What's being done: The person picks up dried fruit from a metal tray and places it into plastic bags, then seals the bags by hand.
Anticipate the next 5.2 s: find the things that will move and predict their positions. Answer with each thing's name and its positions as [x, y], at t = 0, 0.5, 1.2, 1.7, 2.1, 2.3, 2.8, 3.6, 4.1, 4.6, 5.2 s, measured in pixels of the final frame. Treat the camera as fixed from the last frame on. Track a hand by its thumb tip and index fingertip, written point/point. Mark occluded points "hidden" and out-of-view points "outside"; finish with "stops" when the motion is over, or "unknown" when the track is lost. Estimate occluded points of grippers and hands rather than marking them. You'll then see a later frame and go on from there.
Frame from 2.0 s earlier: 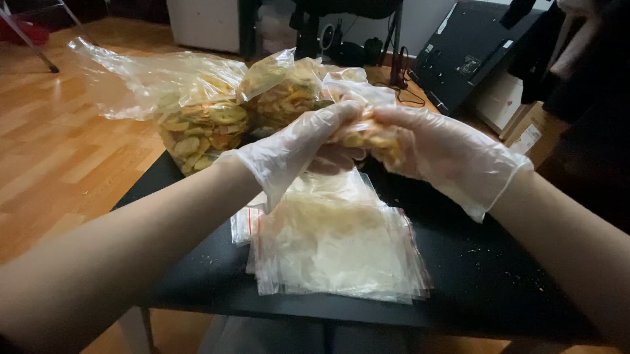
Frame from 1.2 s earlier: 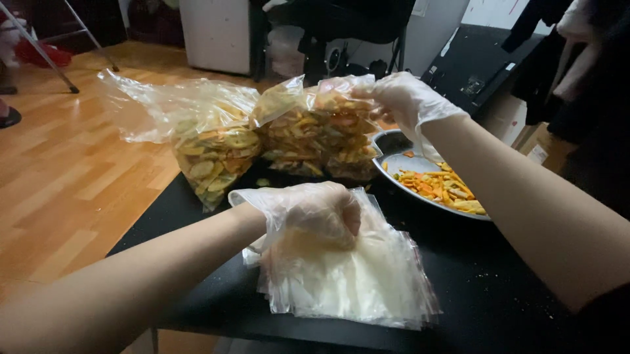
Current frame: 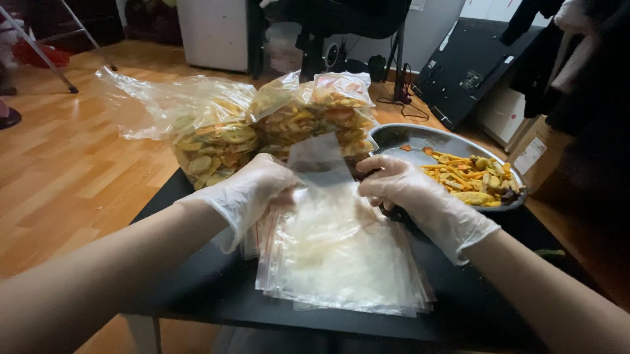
small clear zip bag with red seal: [320, 167] [298, 163] [343, 196] [345, 194] [341, 193] [343, 189] [360, 176] [359, 183] [357, 184] [366, 174] [368, 177]
handful of dried fruit strips: hidden hidden hidden hidden hidden hidden hidden hidden hidden [450, 145] [385, 148]
left hand: [297, 194]/[299, 186] [279, 177]/[271, 165] [351, 187]/[344, 182] [355, 167]/[350, 177] [351, 184]/[345, 180] [341, 171]/[332, 166] [385, 217]/[385, 125] [373, 218]/[381, 128] [371, 210]/[369, 147] [388, 199]/[376, 144] [401, 180]/[372, 132]
right hand: [355, 192]/[358, 171] [350, 180]/[358, 199] [354, 178]/[357, 187] [355, 168]/[349, 181] [357, 176]/[354, 188] [359, 182]/[362, 187] [359, 178]/[359, 182] [446, 148]/[451, 161] [437, 167]/[442, 168] [435, 156]/[438, 139] [389, 152]/[375, 145]

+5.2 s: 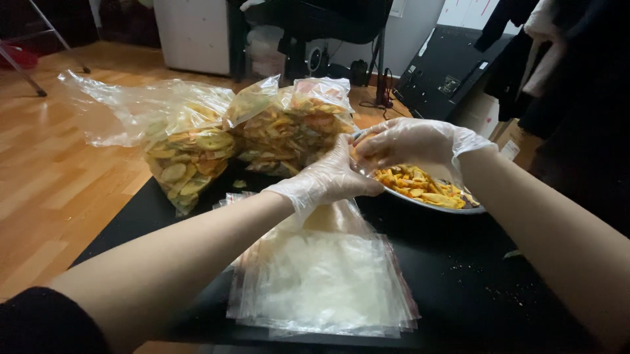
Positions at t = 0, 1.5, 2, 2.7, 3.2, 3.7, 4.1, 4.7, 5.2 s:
small clear zip bag with red seal: [346, 182] [346, 190] [345, 194] [342, 196] [342, 196] [342, 201] [339, 202] [341, 202] [342, 196]
left hand: [378, 185]/[349, 137] [365, 141]/[361, 156] [359, 129]/[368, 147] [364, 117]/[376, 135] [389, 145]/[365, 142] [397, 175]/[359, 138] [392, 185]/[356, 144] [363, 131]/[376, 139] [356, 120]/[366, 137]
right hand: [366, 156]/[352, 149] [362, 166]/[355, 151] [385, 158]/[385, 142] [390, 147]/[385, 137] [373, 132]/[371, 136] [374, 186]/[376, 163] [391, 158]/[390, 144] [377, 171]/[370, 152] [368, 152]/[351, 141]

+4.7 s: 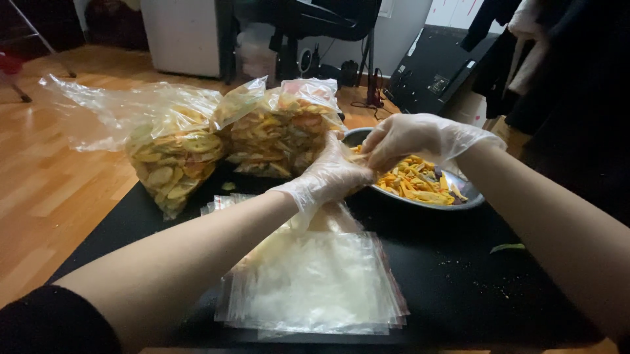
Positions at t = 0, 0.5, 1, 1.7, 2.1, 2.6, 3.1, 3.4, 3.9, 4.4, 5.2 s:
small clear zip bag with red seal: [333, 202] [334, 196] [335, 198] [339, 170] [333, 155] [332, 146] [346, 166] [351, 173] [349, 172] [352, 169] [350, 160]
left hand: [353, 131]/[367, 139] [346, 120]/[356, 137] [348, 115]/[351, 134] [356, 156]/[357, 151] [345, 113]/[355, 118] [340, 91]/[348, 101] [368, 106]/[373, 108] [369, 106]/[371, 111] [359, 112]/[365, 116] [350, 113]/[347, 120] [358, 108]/[347, 113]
right hand: [367, 170]/[360, 151] [357, 151]/[341, 141] [348, 155]/[356, 151] [359, 146]/[368, 148] [375, 120]/[375, 124] [388, 175]/[383, 170] [371, 111]/[369, 97] [365, 115]/[363, 105] [366, 131]/[366, 131] [374, 110]/[371, 116] [381, 117]/[378, 121]

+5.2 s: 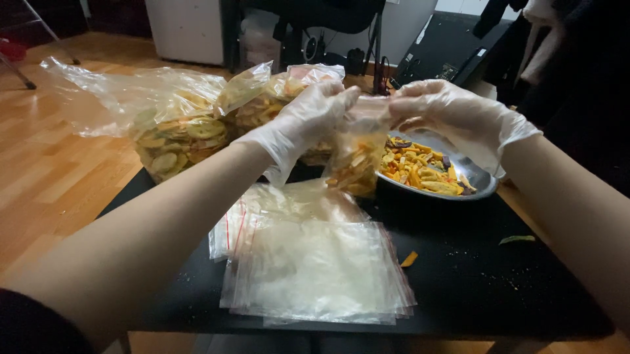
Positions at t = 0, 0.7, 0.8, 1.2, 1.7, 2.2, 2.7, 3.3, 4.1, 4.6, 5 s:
small clear zip bag with red seal: [356, 148] [345, 188] stops
left hand: [366, 93]/[355, 99] [353, 149]/[352, 152] [349, 153]/[348, 155] [340, 157]/[339, 157] [336, 155]/[337, 154] [339, 155]/[339, 156] [339, 154]/[339, 156] [339, 154]/[340, 155] [338, 157]/[341, 157] [336, 155]/[337, 158] [338, 147]/[340, 150]
right hand: [390, 102]/[387, 107] [379, 140]/[378, 135] [377, 148]/[374, 145] [373, 152]/[372, 148] stops

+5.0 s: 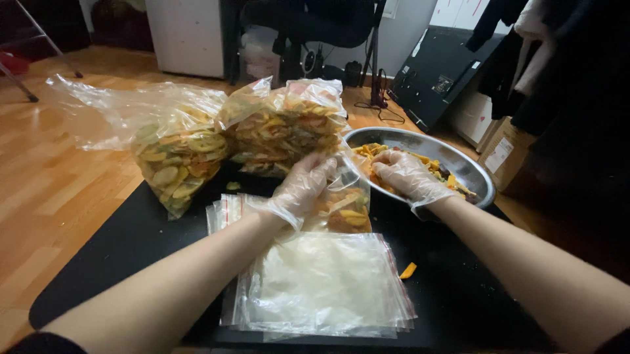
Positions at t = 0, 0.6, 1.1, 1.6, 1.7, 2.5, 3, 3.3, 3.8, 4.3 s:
small clear zip bag with red seal: [345, 200] [337, 148] [340, 156] [355, 162] [356, 162] [365, 162] [367, 162] [366, 162] stops
handful of dried fruit strips: hidden hidden [410, 154] [412, 124] [409, 128] [409, 120] [407, 123] hidden hidden hidden
left hand: [336, 161]/[338, 164] [360, 121]/[360, 110] [358, 121]/[359, 129] [387, 119]/[385, 113] [388, 119]/[380, 102] [404, 120]/[403, 124] [412, 126]/[403, 123] [400, 117]/[401, 119] [400, 116]/[419, 89] [391, 114]/[386, 110]
right hand: [371, 166]/[371, 161] [370, 181]/[378, 163] [397, 161]/[392, 156] [391, 122]/[381, 126] [390, 119]/[379, 120] [399, 117]/[387, 131] [406, 129]/[395, 127] [417, 104]/[392, 117] [398, 111]/[387, 102] [392, 146]/[373, 138]

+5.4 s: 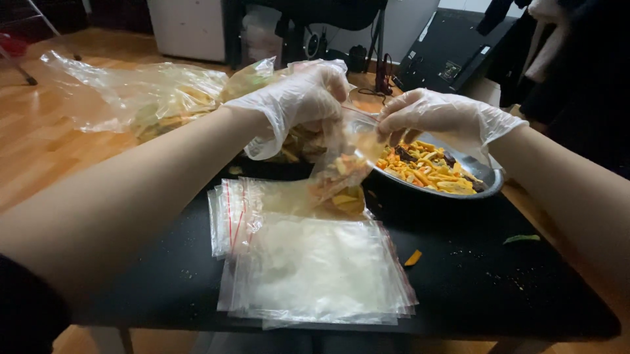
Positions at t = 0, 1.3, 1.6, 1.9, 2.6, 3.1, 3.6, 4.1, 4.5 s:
left hand: [336, 119]/[347, 106] [348, 129]/[341, 107] [349, 131]/[340, 111] [353, 125]/[344, 108] [358, 115]/[349, 108] [354, 126]/[356, 114] [349, 132]/[360, 118] [350, 128]/[359, 114] [358, 131]/[364, 111]
right hand: [374, 132]/[378, 141] [372, 138]/[366, 135] [367, 138]/[361, 134] [362, 131]/[359, 130] [365, 124]/[363, 126] [370, 128]/[366, 127] [360, 129]/[357, 127] [365, 129]/[363, 130] [357, 129]/[355, 129]

